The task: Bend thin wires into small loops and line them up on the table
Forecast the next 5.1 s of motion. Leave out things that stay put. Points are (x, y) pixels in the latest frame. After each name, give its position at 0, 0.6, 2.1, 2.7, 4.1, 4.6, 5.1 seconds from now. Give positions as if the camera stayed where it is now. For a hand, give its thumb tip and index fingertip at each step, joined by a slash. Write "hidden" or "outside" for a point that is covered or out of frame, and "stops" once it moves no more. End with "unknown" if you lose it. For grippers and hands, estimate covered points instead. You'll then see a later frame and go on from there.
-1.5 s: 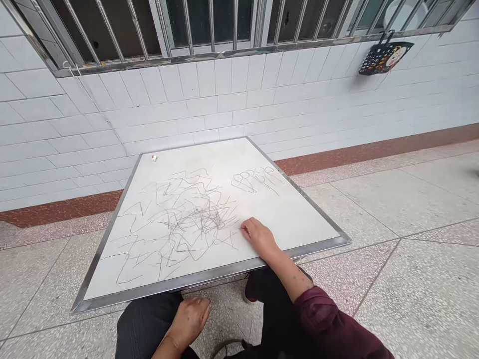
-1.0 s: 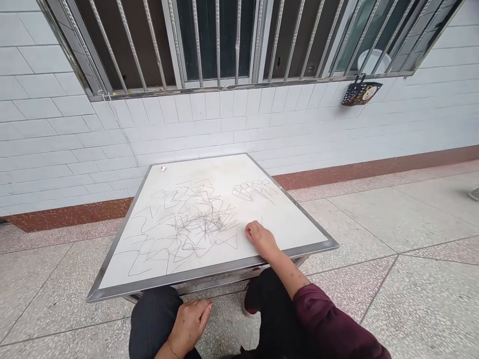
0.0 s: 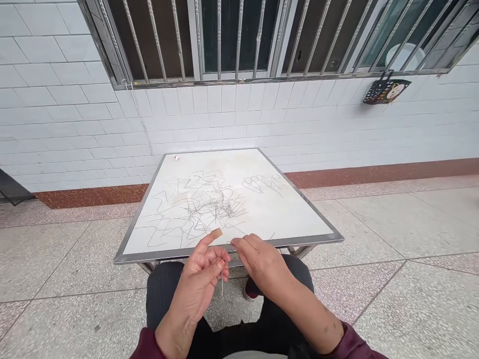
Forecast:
thin metal wire: (223, 265) (218, 258) (221, 250) (225, 250) (244, 224) (227, 266) (223, 265)
left hand: (224, 257)/(219, 231) (213, 252)/(201, 226) (215, 248)/(200, 231) (222, 247)/(221, 233) (242, 284)/(229, 253) (222, 264)/(210, 238) (220, 264)/(211, 244)
right hand: (240, 248)/(233, 248) (232, 252)/(226, 252) (227, 247)/(222, 245) (228, 246)/(228, 246) (251, 235)/(248, 232) (229, 265)/(226, 258) (230, 268)/(221, 272)

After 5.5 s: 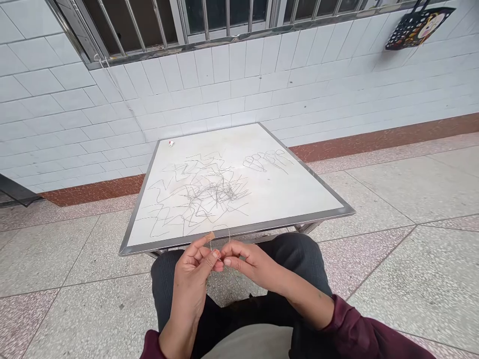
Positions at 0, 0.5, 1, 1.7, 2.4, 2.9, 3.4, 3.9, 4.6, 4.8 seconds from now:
thin metal wire: (221, 253) (222, 253) (224, 250) (218, 244) (223, 245) (224, 245) (224, 245) (222, 242) (228, 244) (226, 247)
right hand: (225, 263)/(220, 264) (228, 247)/(228, 253) (229, 241)/(229, 246) (229, 239)/(230, 246) (228, 244)/(228, 246) (228, 243)/(227, 247) (227, 238)/(226, 244) (225, 234)/(224, 242) (231, 237)/(227, 242) (232, 237)/(226, 234)

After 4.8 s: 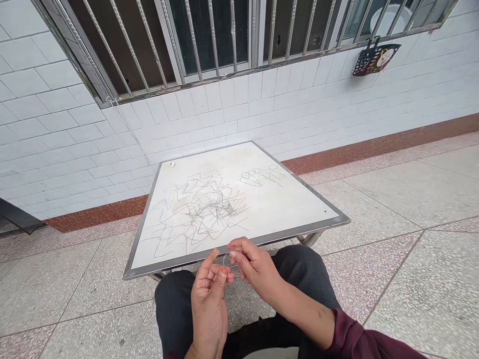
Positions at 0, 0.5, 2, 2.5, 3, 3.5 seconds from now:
thin metal wire: (227, 261) (227, 263) (228, 264) (228, 264) (228, 265) (210, 269)
left hand: (223, 270)/(216, 251) (222, 274)/(213, 255) (224, 277)/(210, 257) (228, 276)/(213, 258) (224, 277)/(212, 259) (210, 271)/(197, 257)
right hand: (232, 251)/(227, 249) (234, 260)/(224, 247) (238, 254)/(229, 252) (239, 252)/(229, 253) (237, 253)/(227, 251) (220, 276)/(219, 276)

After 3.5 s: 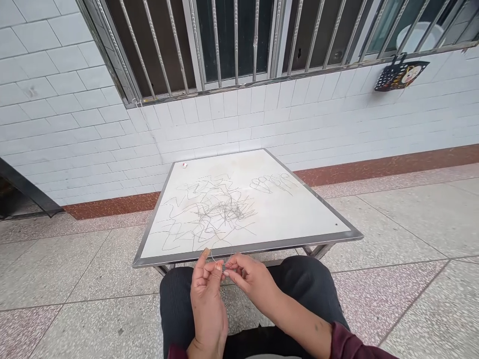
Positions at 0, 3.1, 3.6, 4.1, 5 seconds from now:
thin metal wire: (219, 263) (248, 184) (250, 181) (250, 182) (245, 186)
right hand: (227, 272)/(226, 272) (257, 184)/(255, 186) (258, 182)/(256, 184) (254, 190)/(251, 193) (222, 241)/(223, 240)

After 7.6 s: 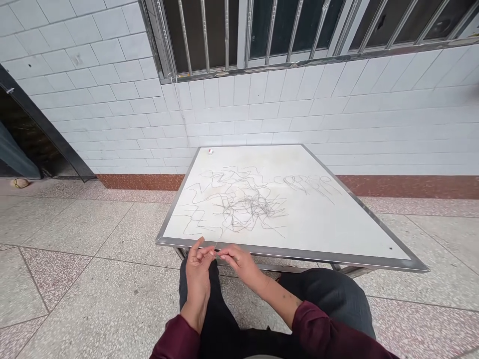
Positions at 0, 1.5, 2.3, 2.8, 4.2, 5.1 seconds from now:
thin metal wire: (216, 252) (239, 273) (241, 263) (246, 268) (244, 268) (235, 262)
left hand: (212, 250)/(202, 239) (244, 278)/(239, 246) (244, 267)/(221, 236) (241, 270)/(221, 242) (238, 279)/(231, 253) (228, 269)/(235, 250)
right hand: (222, 254)/(217, 254) (254, 260)/(245, 264) (243, 265)/(242, 265) (251, 260)/(249, 266) (250, 258)/(247, 261) (240, 276)/(242, 261)

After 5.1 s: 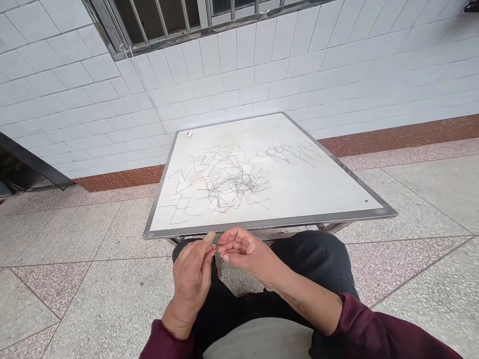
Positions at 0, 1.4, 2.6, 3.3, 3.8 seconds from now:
thin metal wire: (216, 246) (218, 255) (224, 256) (226, 247) (228, 240)
left hand: (211, 253)/(213, 235) (213, 259)/(224, 228) (211, 266)/(220, 230) (220, 266)/(246, 239) (228, 252)/(212, 227)
right hand: (221, 259)/(223, 244) (229, 257)/(221, 261) (237, 265)/(234, 256) (231, 252)/(233, 259) (240, 239)/(240, 248)

